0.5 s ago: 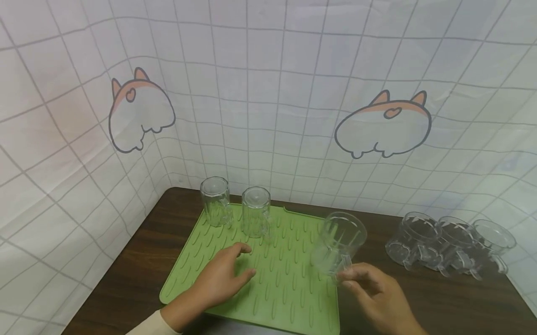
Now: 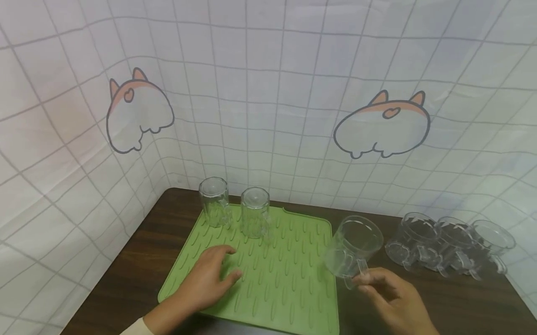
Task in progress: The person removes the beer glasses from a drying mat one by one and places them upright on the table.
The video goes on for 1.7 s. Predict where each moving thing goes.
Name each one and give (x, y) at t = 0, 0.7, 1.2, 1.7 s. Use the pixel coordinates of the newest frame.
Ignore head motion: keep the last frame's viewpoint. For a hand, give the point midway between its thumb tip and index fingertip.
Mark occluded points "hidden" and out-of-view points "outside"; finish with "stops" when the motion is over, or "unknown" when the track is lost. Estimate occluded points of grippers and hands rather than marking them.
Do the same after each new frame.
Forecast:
clear glass beer mug: (353, 248) (370, 252) (386, 255) (398, 257)
left hand: (239, 258) (217, 265) (204, 268) (192, 273)
right hand: (357, 282) (376, 284) (391, 286) (404, 288)

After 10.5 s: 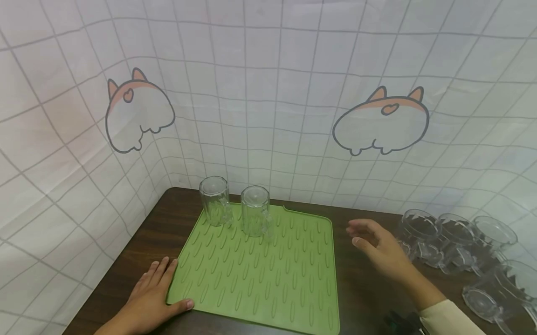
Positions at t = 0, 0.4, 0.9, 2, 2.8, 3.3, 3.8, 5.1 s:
clear glass beer mug: (255, 210) (255, 210) (255, 210) (255, 210) (255, 210) (255, 210) (255, 212) (264, 225)
right hand: (346, 228) (333, 224) (318, 221) (285, 222) (270, 221) (268, 223) (266, 225) (273, 243)

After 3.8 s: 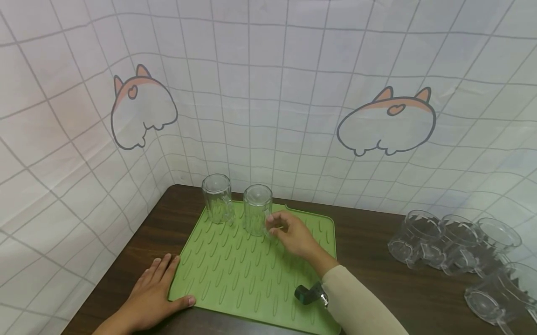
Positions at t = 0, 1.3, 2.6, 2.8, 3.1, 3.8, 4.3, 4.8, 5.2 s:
clear glass beer mug: (258, 210) (267, 224) (291, 236) (293, 237) (292, 237) (298, 238) stops
left hand: (190, 271) (190, 271) (190, 272) (190, 271) (190, 271) (190, 272) (196, 269) (212, 251) (223, 246)
right hand: (268, 224) (275, 242) (300, 259) (301, 260) (301, 261) (304, 264) stops

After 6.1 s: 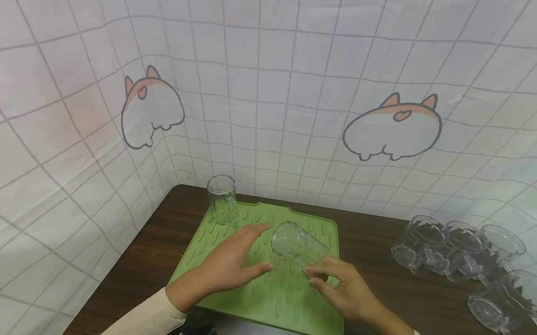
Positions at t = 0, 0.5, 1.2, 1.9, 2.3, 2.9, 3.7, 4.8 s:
clear glass beer mug: (300, 246) (297, 247) (294, 250) (295, 251) (294, 250) (290, 241) stops
left hand: (271, 241) (280, 240) (283, 240) (287, 243) (282, 246) (273, 241) (271, 242) (271, 248)
right hand: (304, 274) (302, 277) (299, 279) (299, 279) (299, 273) (308, 258) stops

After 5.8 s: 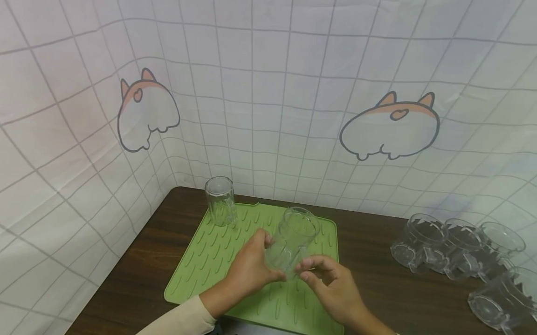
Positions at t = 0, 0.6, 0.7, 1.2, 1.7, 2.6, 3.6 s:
clear glass beer mug: (292, 241) (295, 241) (296, 241) (298, 241) (307, 242) (328, 242) (350, 247)
left hand: (278, 257) (282, 254) (282, 253) (275, 251) (255, 254) (219, 263) (200, 271)
right hand: (300, 266) (298, 271) (298, 272) (302, 274) (310, 275) (331, 276) (354, 278)

